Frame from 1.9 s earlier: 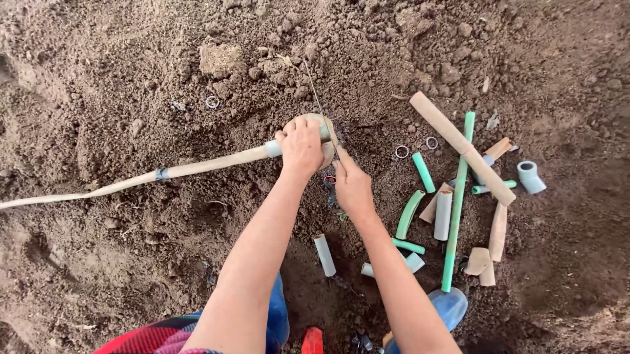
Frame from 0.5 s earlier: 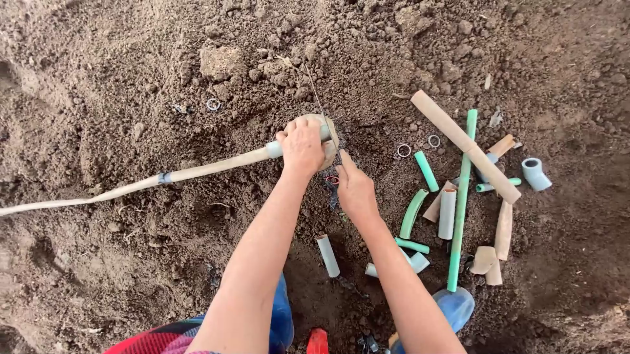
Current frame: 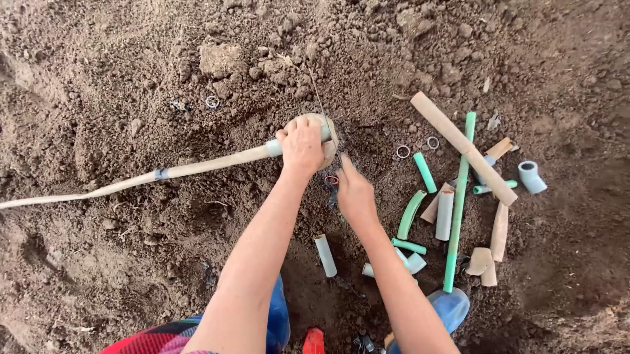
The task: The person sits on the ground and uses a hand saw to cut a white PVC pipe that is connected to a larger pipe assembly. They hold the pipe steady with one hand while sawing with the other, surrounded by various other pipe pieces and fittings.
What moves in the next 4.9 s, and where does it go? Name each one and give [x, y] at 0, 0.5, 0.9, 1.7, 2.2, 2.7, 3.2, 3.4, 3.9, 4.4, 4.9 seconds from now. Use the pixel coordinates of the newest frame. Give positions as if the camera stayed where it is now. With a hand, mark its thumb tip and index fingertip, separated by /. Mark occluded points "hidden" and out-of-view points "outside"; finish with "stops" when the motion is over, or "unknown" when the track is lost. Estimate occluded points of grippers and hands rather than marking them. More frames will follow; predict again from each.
thin hand saw blade: [324, 114] [332, 135] [336, 150] [320, 105] [322, 111] [333, 142] [340, 157] [345, 157] [364, 203] [359, 193] [357, 185]
long jointed white PVC pipe: [161, 174] [161, 173] [163, 174] [162, 175] [163, 174] [162, 175] [168, 172] [172, 169] [175, 194] [175, 206] [170, 210]
left hand: [321, 145]/[313, 125] [324, 143]/[315, 125] [322, 143]/[315, 125] [320, 141]/[313, 126] [320, 144]/[314, 127] [324, 145]/[313, 128] [327, 142]/[317, 127] [330, 142]/[320, 125] [345, 160]/[334, 141] [346, 162]/[336, 146] [351, 159]/[337, 141]
right hand: [343, 173]/[345, 154] [350, 192]/[351, 171] [356, 205]/[357, 186] [339, 160]/[339, 137] [342, 167]/[344, 148] [353, 202]/[354, 182] [356, 212]/[357, 191] [361, 212]/[362, 192] [387, 273]/[383, 243] [381, 267]/[379, 235] [379, 262]/[379, 229]

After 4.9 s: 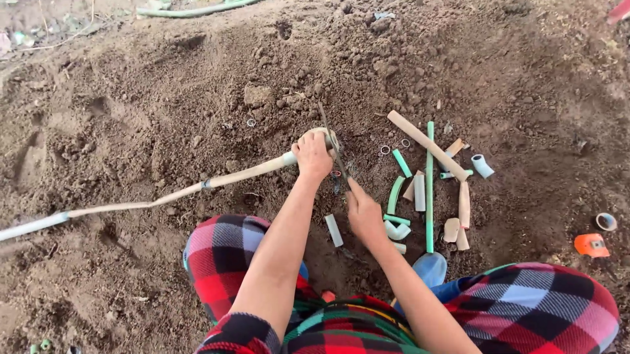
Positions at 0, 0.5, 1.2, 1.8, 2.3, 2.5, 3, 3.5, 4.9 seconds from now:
thin hand saw blade: [334, 144] [335, 143] [340, 149] [340, 139] [340, 142] [336, 126] [332, 121] [336, 123] [336, 124]
right hand: [352, 195]/[352, 179] [354, 192]/[353, 176] [357, 198]/[358, 182] [358, 186]/[357, 170] [359, 190]/[359, 174] [354, 174]/[354, 159] [350, 164]/[350, 149] [353, 174]/[354, 157] [357, 168]/[358, 153]

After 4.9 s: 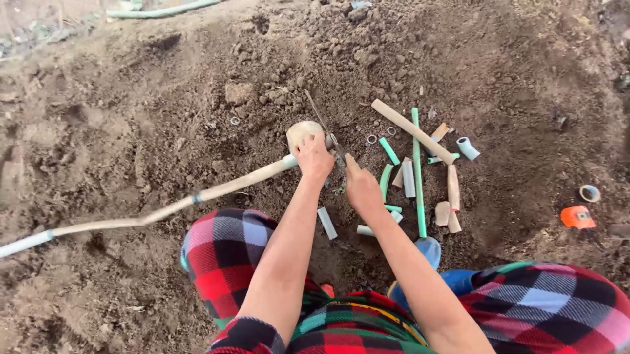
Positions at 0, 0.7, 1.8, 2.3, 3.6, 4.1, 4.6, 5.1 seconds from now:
thin hand saw blade: [326, 128] [336, 151] [341, 156] [336, 141] [349, 155] [347, 146] stops
long jointed white PVC pipe: [197, 199] [199, 198] [199, 208] [201, 211] [202, 203] [205, 194] stops
left hand: [331, 151]/[324, 144] [331, 152]/[321, 143] [335, 161]/[328, 153] [343, 164]/[338, 160] [336, 157]/[334, 150] [340, 152]/[336, 142] stops
right hand: [350, 170]/[350, 155] [360, 207]/[356, 191] [366, 207]/[364, 191] [359, 191]/[357, 176] [371, 207]/[369, 189] [368, 197]/[365, 179] [371, 199]/[368, 180] [374, 198]/[370, 180]

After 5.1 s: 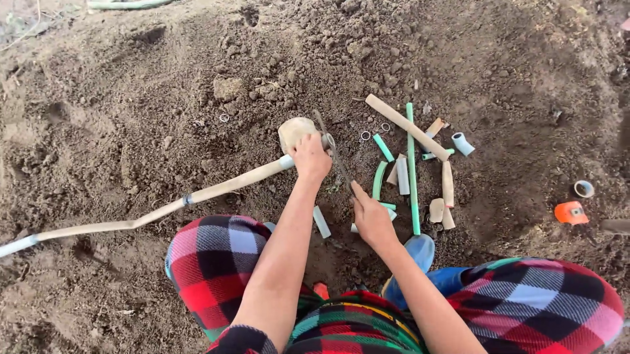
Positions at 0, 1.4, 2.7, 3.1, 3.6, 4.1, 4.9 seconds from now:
thin hand saw blade: [334, 149] [335, 154] [332, 134] [333, 129] [336, 129] [335, 136] [348, 157]
long jointed white PVC pipe: [187, 201] [192, 204] [196, 202] [195, 203] [195, 202] [199, 205] [190, 204]
left hand: [325, 152]/[321, 141] [330, 157]/[323, 142] [331, 168]/[332, 152] [342, 165]/[333, 147] [341, 166]/[337, 149] [342, 159]/[337, 144] [336, 160]/[339, 153]
right hand: [360, 201]/[355, 182] [359, 208]/[356, 189] [350, 181]/[350, 163] [353, 174]/[351, 164] [352, 173]/[352, 162] [355, 186]/[356, 172] [368, 203]/[367, 190]

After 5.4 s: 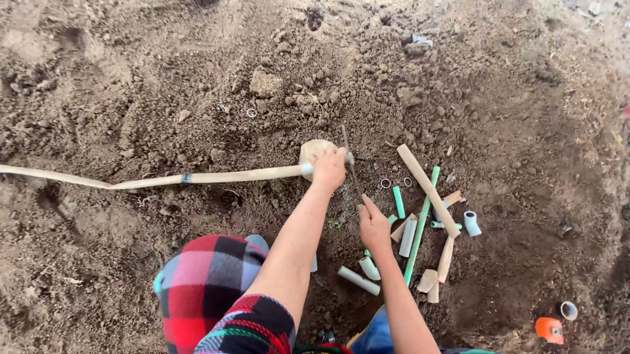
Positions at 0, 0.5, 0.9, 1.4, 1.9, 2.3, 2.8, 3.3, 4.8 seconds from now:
thin hand saw blade: [351, 164] [343, 165] [344, 164] [337, 144] [336, 151] [334, 148] [332, 134] [332, 137] [337, 157]
long jointed white PVC pipe: [186, 178] [180, 167] [178, 169] [180, 170] [179, 165] [180, 165] [186, 158] stops
left hand: [339, 162]/[343, 159] [329, 156]/[326, 148] [334, 167]/[325, 155] [333, 170]/[325, 157] [326, 146]/[320, 154] stops
right hand: [365, 207]/[365, 195] [351, 197]/[350, 187] [349, 198]/[349, 190] [346, 181]/[347, 176] [345, 182]/[345, 177] [344, 184]/[344, 179] [341, 170]/[342, 164] [343, 172]/[345, 167] [349, 193]/[347, 184]

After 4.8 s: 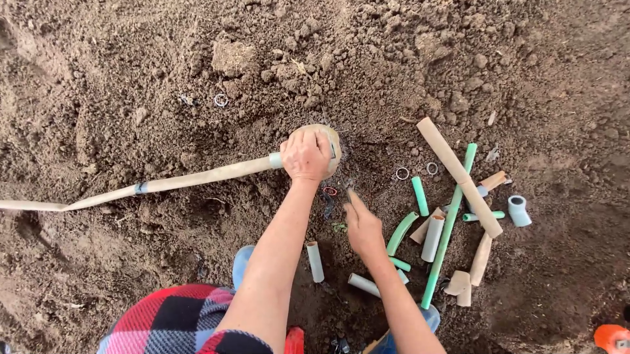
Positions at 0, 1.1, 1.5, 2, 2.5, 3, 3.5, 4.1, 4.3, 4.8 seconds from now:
thin hand saw blade: [337, 157] [337, 157] [339, 165] [332, 140] [332, 136] [330, 130] [327, 127] [330, 135] [339, 166] [340, 168]
right hand: [352, 208]/[352, 190] [353, 207]/[352, 191] [354, 218]/[352, 199] [346, 199]/[348, 182] [345, 193]/[347, 177] [342, 183]/[344, 169] [341, 179]/[342, 162] [342, 189]/[344, 174] [354, 219]/[354, 200] [354, 223]/[354, 206]

